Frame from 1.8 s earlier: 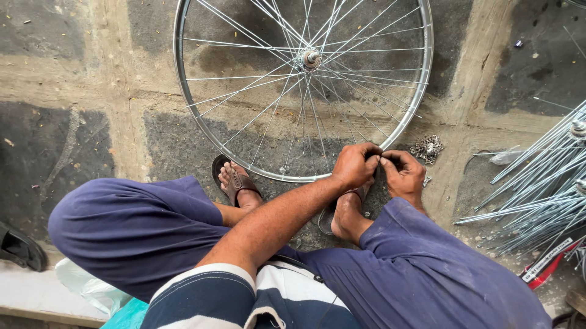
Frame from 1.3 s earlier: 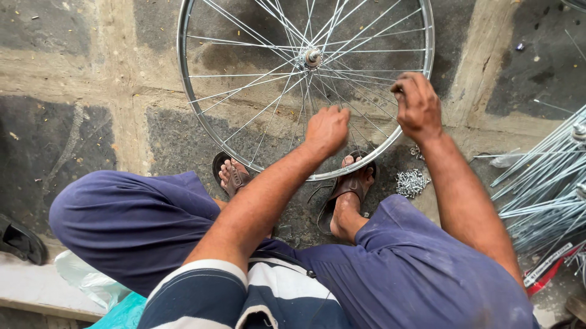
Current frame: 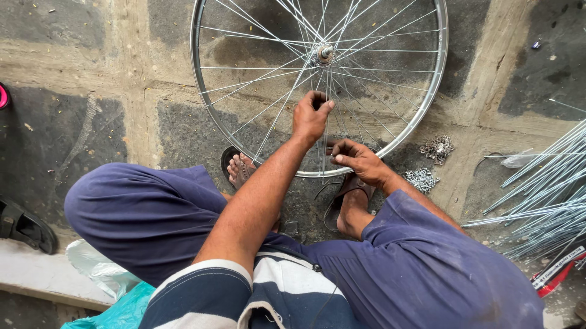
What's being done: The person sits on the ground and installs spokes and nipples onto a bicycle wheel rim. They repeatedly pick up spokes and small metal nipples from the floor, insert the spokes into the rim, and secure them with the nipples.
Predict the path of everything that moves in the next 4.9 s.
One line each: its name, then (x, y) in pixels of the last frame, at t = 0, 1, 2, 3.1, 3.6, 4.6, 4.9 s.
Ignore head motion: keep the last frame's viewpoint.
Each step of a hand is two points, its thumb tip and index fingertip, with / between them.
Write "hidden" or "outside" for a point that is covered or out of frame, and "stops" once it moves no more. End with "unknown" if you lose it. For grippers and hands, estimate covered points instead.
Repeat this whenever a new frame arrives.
silver spoked bicycle wheel: (323, 55) (325, 52) (323, 55) (314, 62) (313, 64) (314, 60) (316, 57)
left hand: (331, 103)/(324, 98) (345, 96)/(337, 93) (309, 135)/(306, 138) (374, 149)/(369, 145) (373, 150)/(368, 145) (372, 151)/(368, 148) (377, 159)/(372, 145)
right hand: (336, 159)/(334, 156) (387, 160)/(386, 155) (403, 160)/(402, 153) (386, 170)/(390, 165) (380, 166)/(392, 168) (379, 164)/(389, 164) (377, 165)/(385, 160)

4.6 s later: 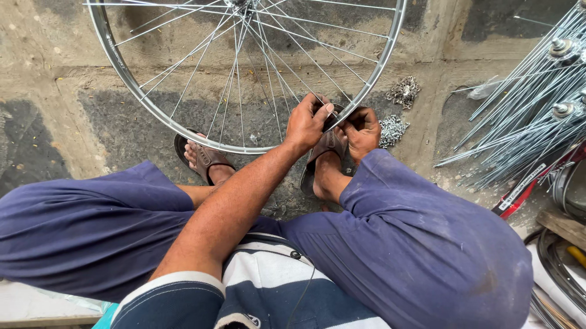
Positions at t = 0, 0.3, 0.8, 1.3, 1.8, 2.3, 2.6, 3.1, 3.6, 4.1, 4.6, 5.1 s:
silver spoked bicycle wheel: (243, 9) (244, 5) (238, 2) (244, 11) (243, 19) (245, 15) (246, 15) (253, 12) (259, 19) (253, 26) stops
left hand: (330, 106)/(325, 104) (336, 114)/(329, 100) (331, 115)/(316, 100) (330, 114)/(312, 101) (332, 113)/(319, 97) (333, 115)/(318, 100) (337, 117)/(323, 101) (336, 126)/(322, 114) (302, 122)/(294, 113) (332, 112)/(325, 104) stops
right hand: (340, 119)/(351, 117) (339, 121)/(346, 114) (396, 96)/(400, 93) (397, 90)/(398, 89) (396, 114)/(397, 106) (405, 120)/(402, 116) (403, 117)/(402, 113) (391, 115)/(396, 115) (392, 108)/(393, 103) (348, 134)/(352, 127) (344, 126)/(356, 126) (343, 125)/(358, 125)

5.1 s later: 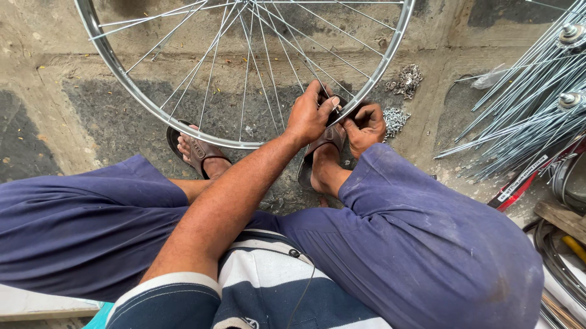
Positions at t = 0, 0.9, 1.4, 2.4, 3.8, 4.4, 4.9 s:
silver spoked bicycle wheel: (247, 5) outside (241, 3) outside (248, 10) (243, 13) outside
left hand: (335, 100)/(327, 95) (332, 112)/(321, 96) (336, 111)/(324, 98) (344, 112)/(326, 97) (241, 80)/(233, 71) (231, 103)/(222, 97) (265, 111)/(269, 109)
right hand: (343, 116)/(358, 116) (395, 97)/(399, 95) (398, 111)/(395, 108) (401, 116)/(403, 117) (395, 57)/(401, 50) (395, 63)/(401, 56) (394, 59)/(401, 56)

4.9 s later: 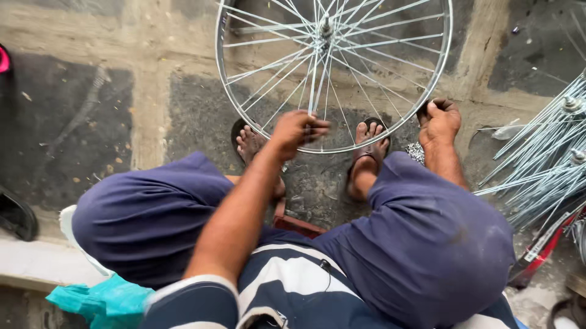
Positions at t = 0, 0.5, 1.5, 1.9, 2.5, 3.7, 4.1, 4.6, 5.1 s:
silver spoked bicycle wheel: (327, 33) (305, 49) (301, 46) (300, 44) (301, 44) (299, 45) (303, 43) (301, 44) (313, 42)
left hand: (311, 121)/(314, 120) (354, 139)/(352, 135) (362, 133)/(359, 135) (366, 144)/(363, 138) (366, 145)/(366, 141) (371, 142)/(365, 141) (369, 142)/(365, 141) (369, 142)/(362, 141) (377, 141)/(376, 135)
right hand: (430, 102)/(436, 100) (420, 121)/(426, 116) (374, 152)/(384, 156) (366, 154)/(374, 150) (365, 156)/(372, 153) (370, 157)/(377, 151) (410, 153)/(413, 152) (410, 160)/(407, 157) (421, 144)/(415, 141)

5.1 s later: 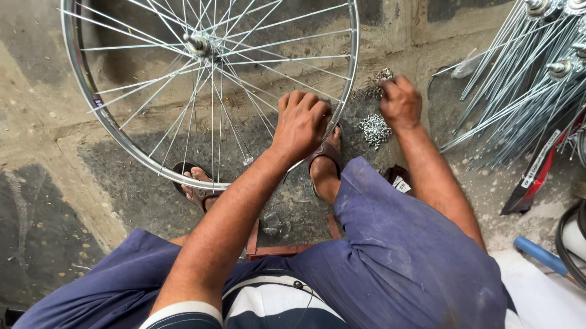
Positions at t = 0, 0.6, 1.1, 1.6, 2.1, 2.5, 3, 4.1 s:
silver spoked bicycle wheel: (203, 46) (214, 45) (206, 52) (202, 48) (207, 46) (207, 55) (207, 57) (201, 53)
left hand: (328, 118)/(325, 112) (335, 116)/(333, 110) (342, 116)/(342, 110) (333, 117)/(333, 111) (308, 128)/(297, 111) (308, 129)/(301, 124) (320, 116)/(313, 113) (323, 122)/(316, 115)
right hand: (388, 86)/(381, 85) (383, 95)/(382, 93) (350, 120)/(350, 112) (342, 122)/(342, 116) (347, 115)/(346, 109) (349, 110)/(351, 104) (337, 132)/(349, 127) (334, 128)/(346, 120)

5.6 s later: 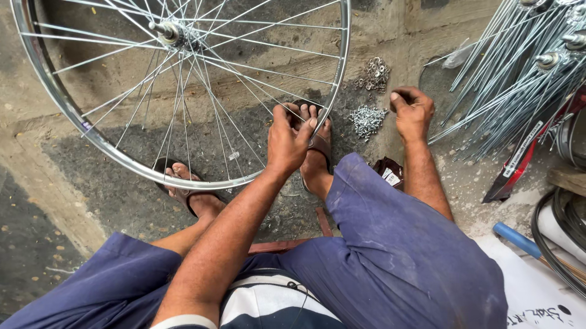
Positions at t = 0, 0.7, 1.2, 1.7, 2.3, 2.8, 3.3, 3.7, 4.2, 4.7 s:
silver spoked bicycle wheel: (176, 37) (180, 39) (179, 36) (188, 36) (187, 34) (182, 42) (179, 37) (187, 38) (209, 32) (213, 24)
left hand: (312, 121)/(293, 110) (317, 117)/(301, 107) (321, 112)/(304, 94) (270, 118)/(261, 107) (237, 81)/(214, 77) (225, 95)/(228, 94) (270, 103)/(268, 94) (264, 129)/(262, 122) (271, 144)/(271, 139) (258, 123)/(266, 124)
right hand: (393, 95)/(395, 90) (390, 100)/(391, 98) (380, 106)/(389, 108) (386, 97)/(387, 96) (345, 105)/(345, 98) (340, 109)/(340, 101) (334, 113)/(334, 105) (312, 48)/(308, 43) (241, 14)/(244, 19) (270, 46)/(266, 49)

